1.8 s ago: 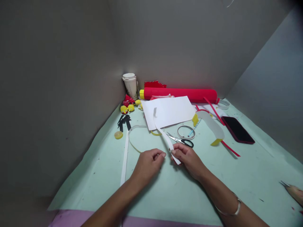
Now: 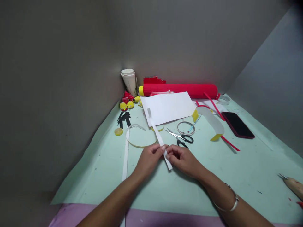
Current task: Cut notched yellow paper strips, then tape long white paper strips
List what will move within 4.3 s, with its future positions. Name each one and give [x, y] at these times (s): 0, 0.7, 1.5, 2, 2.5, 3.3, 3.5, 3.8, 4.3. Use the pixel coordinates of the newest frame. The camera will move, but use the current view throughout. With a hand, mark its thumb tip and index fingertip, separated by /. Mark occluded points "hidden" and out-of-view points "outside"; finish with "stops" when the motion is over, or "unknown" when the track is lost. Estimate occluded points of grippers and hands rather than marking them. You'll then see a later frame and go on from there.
notched yellow paper strip with white back: [158, 136] [153, 135] [155, 133] [155, 134] [151, 141] [139, 180] [165, 126] [153, 129] [147, 127]
black-handled scissors: [179, 137] [179, 137] [179, 137] [179, 137] [179, 137] [180, 138] [180, 139] [180, 138] [176, 153]
left hand: [167, 147]/[170, 147] [158, 140]/[162, 141] [166, 147]/[164, 149] [167, 150]/[167, 151] [170, 154]/[172, 147] [171, 155]/[170, 158] [168, 149]/[166, 155] [161, 141]/[162, 145] [155, 137]/[157, 137]
right hand: [168, 157]/[166, 158] [169, 159]/[165, 153] [169, 157]/[167, 151] [169, 150]/[170, 152] [170, 156]/[170, 158] [185, 145]/[182, 140] [183, 145]/[180, 141] [183, 144]/[181, 136] [179, 161]/[174, 150]

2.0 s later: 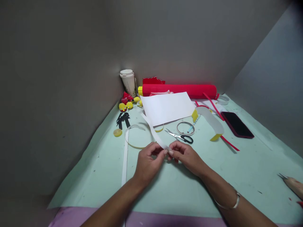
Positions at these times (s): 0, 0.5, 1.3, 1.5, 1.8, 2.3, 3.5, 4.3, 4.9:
notched yellow paper strip with white back: [154, 134] [151, 142] [139, 182] [165, 126] [153, 130] [147, 128] [142, 127] [143, 126] [148, 127]
black-handled scissors: [179, 137] [179, 137] [180, 139] [180, 139] [179, 139] [176, 154] [171, 160] stops
left hand: [167, 151]/[167, 152] [170, 155]/[171, 148] [171, 156]/[169, 159] [167, 150]/[165, 156] [160, 142]/[161, 145] [155, 138]/[157, 138] [153, 139]/[152, 138] [155, 139]/[153, 137] [158, 143]/[155, 138]
right hand: [169, 151]/[170, 153] [170, 157]/[170, 159] [185, 145]/[182, 140] [183, 145]/[180, 142] [182, 144]/[180, 137] [179, 162]/[174, 150] [178, 169]/[171, 159] [177, 169]/[170, 158] [177, 168]/[170, 154]

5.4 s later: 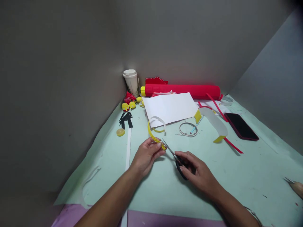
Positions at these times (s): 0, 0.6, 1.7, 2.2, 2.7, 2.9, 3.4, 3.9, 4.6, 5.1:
right hand: [181, 168]/[174, 154] [182, 169]/[175, 158] stops

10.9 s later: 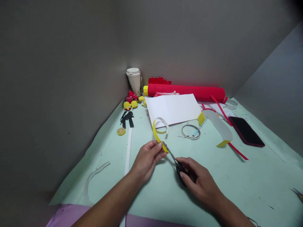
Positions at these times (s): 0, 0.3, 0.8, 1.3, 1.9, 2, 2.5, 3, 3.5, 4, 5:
notched yellow paper strip with white back: [154, 129] [154, 128] [154, 129] [156, 129] [156, 129] [156, 129] [156, 129] [157, 129] [159, 132] [171, 139] [184, 154]
black-handled scissors: [177, 163] [176, 162] [176, 163] [176, 163] [176, 163] [176, 163] [176, 163] [176, 163] [179, 162] [189, 153] [192, 151]
left hand: [163, 144]/[164, 144] [164, 145]/[165, 145] [163, 144]/[165, 144] [164, 145]/[165, 145] [163, 145]/[165, 146] [164, 145]/[165, 147] [164, 145]/[166, 147] [164, 143]/[165, 146] [165, 144]/[165, 146] [177, 157]/[175, 155] [186, 178]/[186, 176]
right hand: [182, 174]/[176, 162] [182, 174]/[176, 162] [182, 175]/[176, 163] [182, 174]/[176, 163] [181, 174]/[176, 163] [182, 174]/[176, 163] [182, 174]/[176, 163] [182, 174]/[176, 162] [183, 171]/[178, 160] [186, 161]/[186, 146] [186, 159]/[190, 144]

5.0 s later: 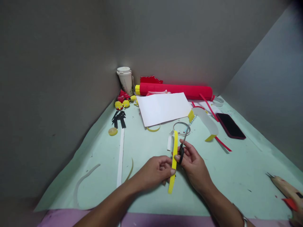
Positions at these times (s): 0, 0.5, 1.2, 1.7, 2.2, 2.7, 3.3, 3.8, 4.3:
notched yellow paper strip with white back: [175, 150] [176, 153] [177, 153] [177, 156] [169, 170] [158, 166] [156, 169] [159, 174] [161, 179]
black-handled scissors: [182, 147] [183, 146] [182, 147] [182, 148] [172, 158] [165, 171] [169, 180] [171, 163] [171, 158]
left hand: [176, 172]/[177, 171] [172, 158]/[170, 159] [162, 150]/[161, 161] [166, 153]/[160, 161] [160, 144]/[167, 147] [154, 140]/[156, 136] [148, 139]/[147, 135] [150, 141]/[150, 141] [155, 141]/[155, 146]
right hand: [177, 155]/[180, 140] [177, 157]/[179, 141] [178, 156]/[179, 142] [179, 158]/[178, 143] [170, 176]/[167, 154] [166, 190]/[159, 168] [179, 200]/[163, 184] [173, 171]/[164, 160] [171, 164]/[170, 150]

